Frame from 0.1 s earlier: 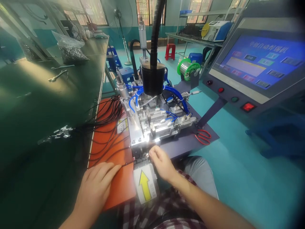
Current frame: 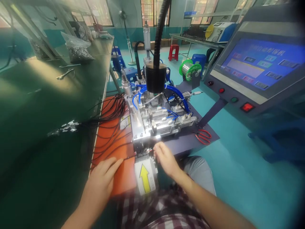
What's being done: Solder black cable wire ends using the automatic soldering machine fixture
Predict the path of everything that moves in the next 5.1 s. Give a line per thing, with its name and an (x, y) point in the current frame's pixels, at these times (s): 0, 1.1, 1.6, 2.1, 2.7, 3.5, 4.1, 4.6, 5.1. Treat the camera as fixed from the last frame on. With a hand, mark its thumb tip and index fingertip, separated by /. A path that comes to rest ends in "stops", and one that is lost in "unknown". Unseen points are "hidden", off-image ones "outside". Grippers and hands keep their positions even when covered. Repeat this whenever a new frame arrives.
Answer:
black cable with stripped wire ends: (125, 159) (112, 151) stops
black cable with stripped wire ends: hidden outside (45, 203) (116, 166) (144, 161) (142, 161) (142, 161) (146, 162) (147, 167)
left hand: (110, 171)/(121, 161) (125, 157)/(124, 150) outside (99, 181)/(111, 181) (143, 165)/(147, 157) (143, 153)/(141, 161) (142, 151)/(140, 161) (145, 156)/(145, 164) (148, 159)/(146, 166)

